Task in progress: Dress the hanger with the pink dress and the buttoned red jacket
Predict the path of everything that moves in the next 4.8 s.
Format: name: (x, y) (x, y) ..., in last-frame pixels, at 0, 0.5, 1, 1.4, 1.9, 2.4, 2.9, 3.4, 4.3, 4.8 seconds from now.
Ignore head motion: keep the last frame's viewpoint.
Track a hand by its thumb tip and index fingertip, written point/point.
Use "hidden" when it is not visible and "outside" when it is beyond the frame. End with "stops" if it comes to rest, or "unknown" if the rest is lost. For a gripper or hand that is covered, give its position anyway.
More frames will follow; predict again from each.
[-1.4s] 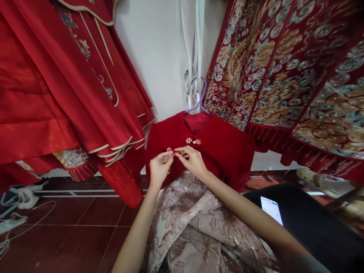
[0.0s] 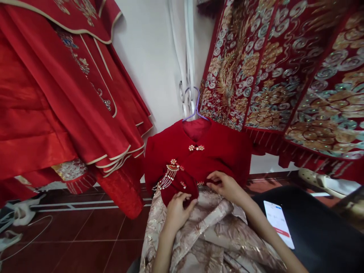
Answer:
left hand: (193, 200)/(193, 200) (186, 193)/(183, 185) (187, 188)/(183, 183) (186, 190)/(185, 183) (185, 187)/(183, 183) (182, 186)/(183, 184) (183, 188)/(181, 183) (185, 188)/(183, 186) (174, 165)/(175, 163) (175, 165)/(175, 163)
right hand: (209, 182)/(209, 178) (198, 185)/(197, 184) (186, 186)/(185, 183) (192, 183)/(190, 181) (189, 184)/(188, 181) (188, 184)/(186, 182) (195, 184)/(193, 183) (192, 188)/(189, 181) (198, 189)/(196, 191) (197, 189)/(194, 190)

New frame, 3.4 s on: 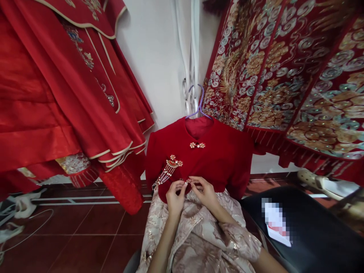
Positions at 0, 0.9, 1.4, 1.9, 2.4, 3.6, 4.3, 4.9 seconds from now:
red velvet jacket: (198, 158) (198, 158) (198, 158) (197, 157) (201, 158) (204, 135) (226, 157) (233, 181)
pink floral dress: (196, 234) (196, 234) (196, 234) (196, 234) (196, 234) (200, 201) (197, 204) (193, 201)
left hand: (185, 185)/(184, 183) (176, 162)/(176, 160) (177, 161)/(177, 160) (188, 155)/(183, 151) (200, 147)/(199, 147) (173, 137)/(173, 138) (162, 130)/(154, 135) (155, 133)/(150, 139)
right hand: (192, 185)/(189, 178) (199, 186)/(196, 188) (198, 186)/(194, 187) (197, 185)/(195, 187) (197, 186)/(193, 188) (228, 141)/(248, 132) (241, 143)/(235, 142) (243, 149)/(235, 154)

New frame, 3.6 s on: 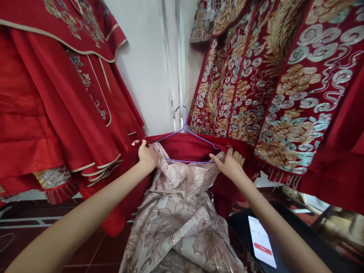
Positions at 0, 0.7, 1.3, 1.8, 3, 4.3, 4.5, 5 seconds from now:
red velvet jacket: (191, 150) (210, 172) (217, 195) (209, 194) hidden hidden hidden hidden
pink floral dress: (182, 216) (180, 220) (176, 218) (177, 220) (176, 221) (176, 220) (174, 221) (178, 221)
left hand: (161, 151)/(162, 152) (151, 145)/(143, 148) (144, 147)/(140, 152) (138, 166)/(138, 167) (159, 156)/(160, 162) (148, 156)/(149, 157) (139, 155)/(140, 151) (158, 152)/(155, 149)
right hand: (211, 156)/(229, 148) (222, 158)/(217, 157) (225, 164)/(219, 168) (227, 167)/(227, 164) (241, 169)/(245, 166) (216, 147)/(215, 143) (216, 145)/(215, 142) (219, 148)/(219, 146)

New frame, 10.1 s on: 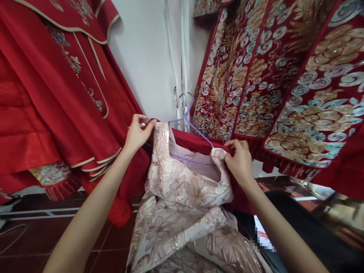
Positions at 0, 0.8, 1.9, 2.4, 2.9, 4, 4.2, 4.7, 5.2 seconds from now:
red velvet jacket: (196, 146) (202, 148) (215, 153) (209, 149) (200, 144) (195, 145) (197, 148) (195, 150) (192, 154)
pink floral dress: (185, 212) (184, 213) (185, 216) (183, 214) (185, 209) (193, 230) stops
left hand: (151, 120)/(146, 117) (160, 136)/(156, 137) (163, 140)/(158, 139) (163, 140)/(158, 139) (158, 138)/(152, 139) (165, 161)/(164, 156) (169, 147)/(167, 145) (180, 157)/(175, 152) (183, 159)/(180, 158)
right hand: (230, 154)/(226, 147) (250, 152)/(244, 146) unknown

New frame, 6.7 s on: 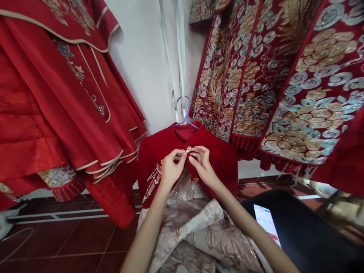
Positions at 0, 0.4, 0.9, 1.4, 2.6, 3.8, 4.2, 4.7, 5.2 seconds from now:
red velvet jacket: (189, 155) (190, 159) (188, 163) (189, 162) (189, 161) (188, 161) (188, 161) (189, 162) (188, 164)
left hand: (186, 156)/(187, 156) (178, 165)/(182, 158) unknown
right hand: (190, 162)/(195, 150) (204, 181)/(203, 172) (181, 192)/(175, 184) (178, 168)/(169, 160) (173, 168)/(172, 165) (171, 163)/(167, 161) (171, 163)/(167, 161) (193, 184)/(189, 184) (187, 190)/(184, 187)

